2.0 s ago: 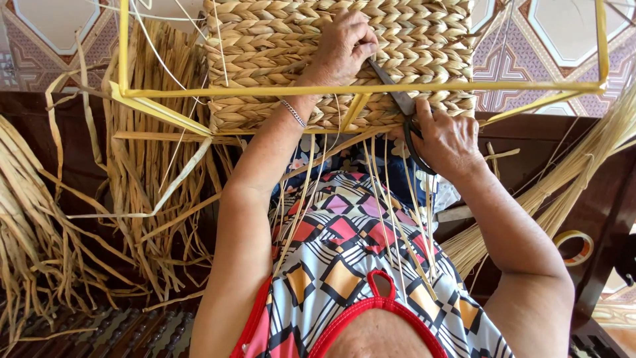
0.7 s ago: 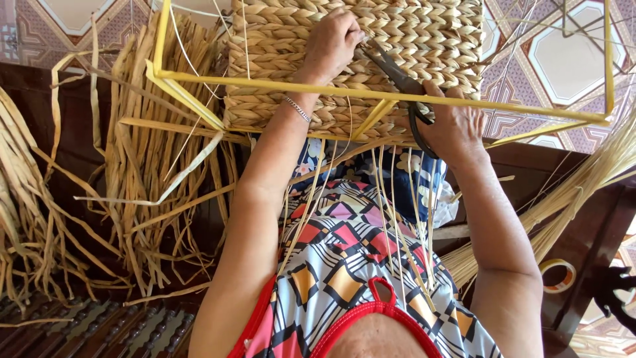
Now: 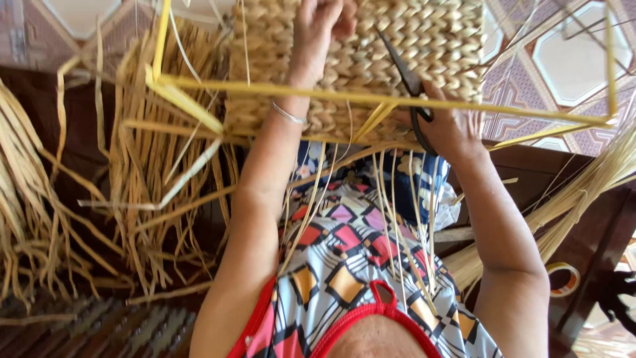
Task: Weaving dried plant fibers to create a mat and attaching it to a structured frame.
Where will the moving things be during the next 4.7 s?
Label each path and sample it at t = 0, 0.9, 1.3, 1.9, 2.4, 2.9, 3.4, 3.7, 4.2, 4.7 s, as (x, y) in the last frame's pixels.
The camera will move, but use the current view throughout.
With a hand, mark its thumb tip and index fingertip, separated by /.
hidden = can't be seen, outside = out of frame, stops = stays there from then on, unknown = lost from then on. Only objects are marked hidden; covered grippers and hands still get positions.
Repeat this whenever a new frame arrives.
woven mat on yellow frame: (356, 65) (349, 68) (340, 69) (342, 64) (327, 59) (317, 58) (304, 65) (312, 65) (321, 67) (345, 72)
black scissors: (412, 85) (363, 94) (362, 97) (356, 90) (365, 93) (305, 65) (275, 63) (281, 66) (305, 73) (327, 72)
left hand: (339, 1)/(344, 5) (311, 54)/(305, 60) (270, 46)/(276, 45) (254, 143)/(256, 142) (223, 40)/(225, 43) (229, 39)/(230, 41) (211, 42)/(209, 45) (208, 38)/(213, 41) (170, 79)/(179, 81) (285, 99)/(280, 94)
right hand: (401, 116)/(423, 82) (373, 113)/(367, 80) (364, 122)/(367, 84) (373, 112)/(363, 80) (369, 118)/(366, 79) (315, 99)/(323, 60) (280, 90)/(287, 56) (291, 93)/(293, 59) (308, 102)/(306, 60) (333, 92)/(339, 63)

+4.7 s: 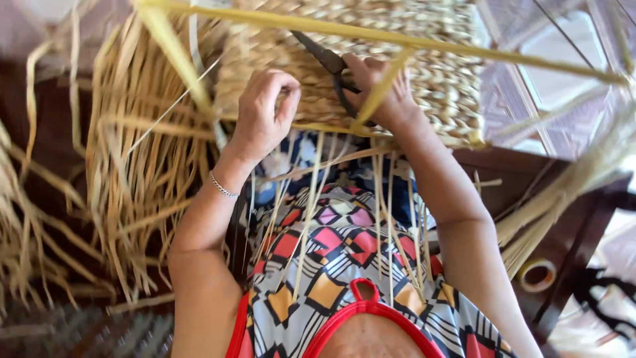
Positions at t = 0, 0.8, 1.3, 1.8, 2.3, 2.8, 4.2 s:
woven mat on yellow frame: (353, 65) (369, 57) (350, 55) (349, 59) (352, 61) (352, 57) (359, 48)
black scissors: (334, 65) (467, 131) (466, 133) (460, 129) (465, 133) (464, 138) (469, 118)
left hand: (296, 94)/(292, 88) (347, 116)/(337, 92) (476, 59)/(472, 56) (467, 55)/(464, 52) (474, 30)/(470, 34) (476, 60)/(472, 62) (479, 42)/(474, 42)
right hand: (340, 85)/(347, 55) (509, 142)/(441, 129) (502, 149)/(441, 133) (498, 143)/(438, 126) (491, 149)/(438, 134) (500, 158)/(441, 138) (506, 129)/(444, 121)

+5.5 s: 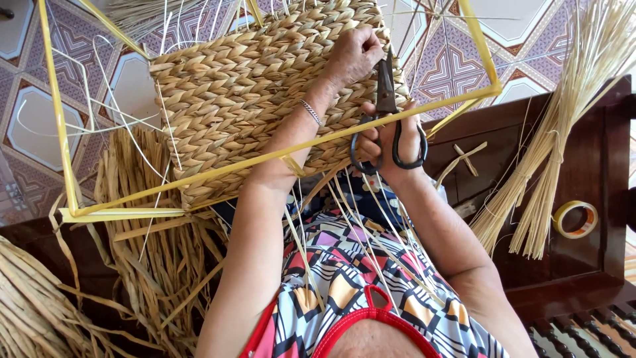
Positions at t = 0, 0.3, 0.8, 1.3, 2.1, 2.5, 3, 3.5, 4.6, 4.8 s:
woven mat on yellow frame: (280, 97) (278, 102) (287, 102) (284, 110) (296, 104) (297, 100) (296, 98) (299, 97) (296, 96) (286, 100)
black scissors: (387, 103) (388, 107) (468, 177) (440, 179) (436, 171) (437, 167) (430, 166) (431, 167) (443, 201) (443, 201)
left hand: (381, 47)/(375, 49) (373, 47)/(368, 51) (369, 36)/(363, 43) (362, 38)/(356, 44) (354, 45)/(357, 43) (351, 61)/(355, 60) (352, 62)/(357, 60) (354, 64)/(357, 62) (369, 50)/(372, 51) (348, 53)/(352, 52)
right hand: (419, 99)/(367, 108) (414, 108)/(370, 118) (463, 202)/(454, 178) (451, 190)/(436, 171) (439, 179)/(427, 172) (448, 178)/(427, 161) (441, 177)/(419, 165) (451, 175)/(412, 178) (436, 115)/(443, 94) (414, 106)/(410, 103)

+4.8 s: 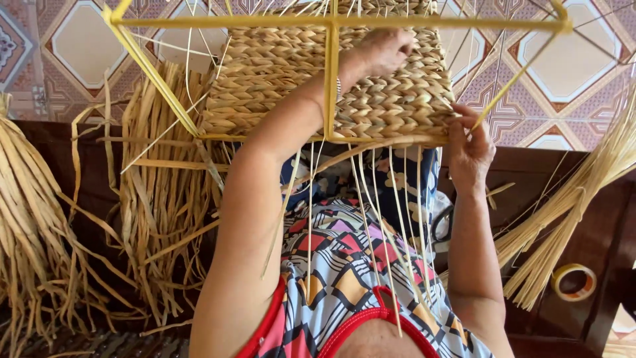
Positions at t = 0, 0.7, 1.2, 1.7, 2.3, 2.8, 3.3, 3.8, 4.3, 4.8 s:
woven mat on yellow frame: (328, 82) (329, 89) (334, 95) (359, 101) (357, 98) (353, 77) (355, 86) (360, 85) (350, 83) (346, 83)
left hand: (400, 55)/(404, 55) (181, 101)/(184, 101) (196, 91)/(208, 97) (202, 82)/(206, 99) (171, 102)/(185, 96) (327, 172)/(333, 152) (392, 92)/(396, 56) (366, 68)/(365, 71) (363, 77)/(366, 76) (369, 84)/(370, 74)
right hand: (454, 122)/(452, 118) (485, 77)/(467, 87) (519, 53)/(495, 78) (533, 47)/(524, 67) (530, 34)/(516, 45) (531, 31)/(538, 16) (483, 33)/(487, 36) (566, 33)/(562, 36) outside (498, 6)/outside

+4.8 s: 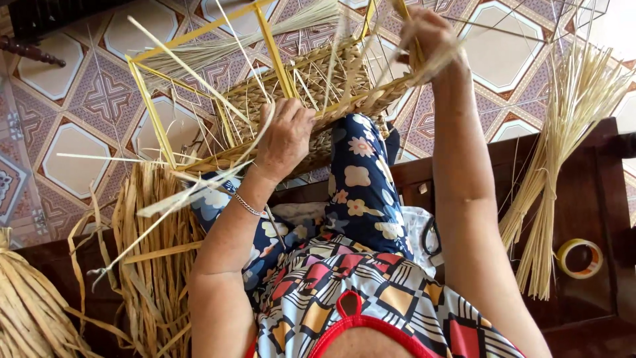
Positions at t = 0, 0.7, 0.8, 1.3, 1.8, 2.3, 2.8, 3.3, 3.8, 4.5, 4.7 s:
left hand: (315, 121)/(313, 113) (313, 123)/(311, 116) (314, 122)/(312, 116) (359, 122)/(323, 59) (409, 68)/(395, 59) (340, 67)/(336, 67) (349, 124)/(347, 122) (340, 141)/(340, 128) (357, 93)/(359, 95) (338, 91)/(338, 99) (312, 76)/(313, 82)
right hand: (402, 32)/(402, 18) (499, 52)/(503, 47) (515, 60)/(516, 56) (484, 85)/(514, 45) (353, 103)/(371, 41) (367, 92)/(368, 89) (375, 109)/(377, 106) (372, 106)/(381, 111) (376, 97)/(385, 104) (419, 59)/(425, 52) (409, 72)/(408, 55)

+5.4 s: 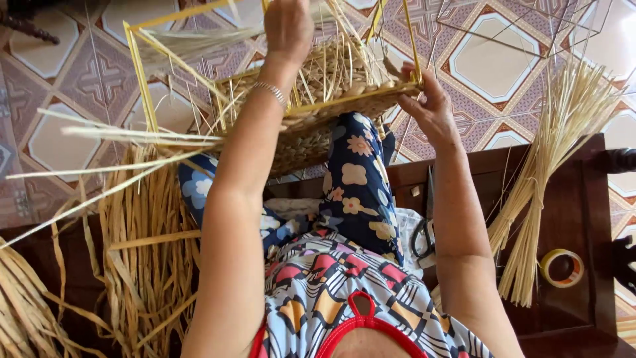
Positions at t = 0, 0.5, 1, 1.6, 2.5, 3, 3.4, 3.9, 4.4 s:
woven mat on yellow frame: (296, 117) (294, 113) (292, 116) (292, 117) (283, 113) (287, 115) (293, 120) stops
left hand: outside/(302, 2) (336, 68)/(322, 60) (317, 64)/(318, 72) (338, 83)/(329, 83) (290, 80)/(290, 83) (297, 86)/(291, 89) (295, 76)/(294, 86) (317, 115)/(311, 93) (319, 116)/(318, 110)
right hand: (399, 92)/(409, 60) (407, 93)/(422, 76) (439, 107)/(460, 75) (388, 76)/(392, 65) (351, 102)/(347, 89) (315, 112)/(307, 98) (306, 111)/(311, 102) (368, 90)/(370, 88) (348, 95)/(350, 86)

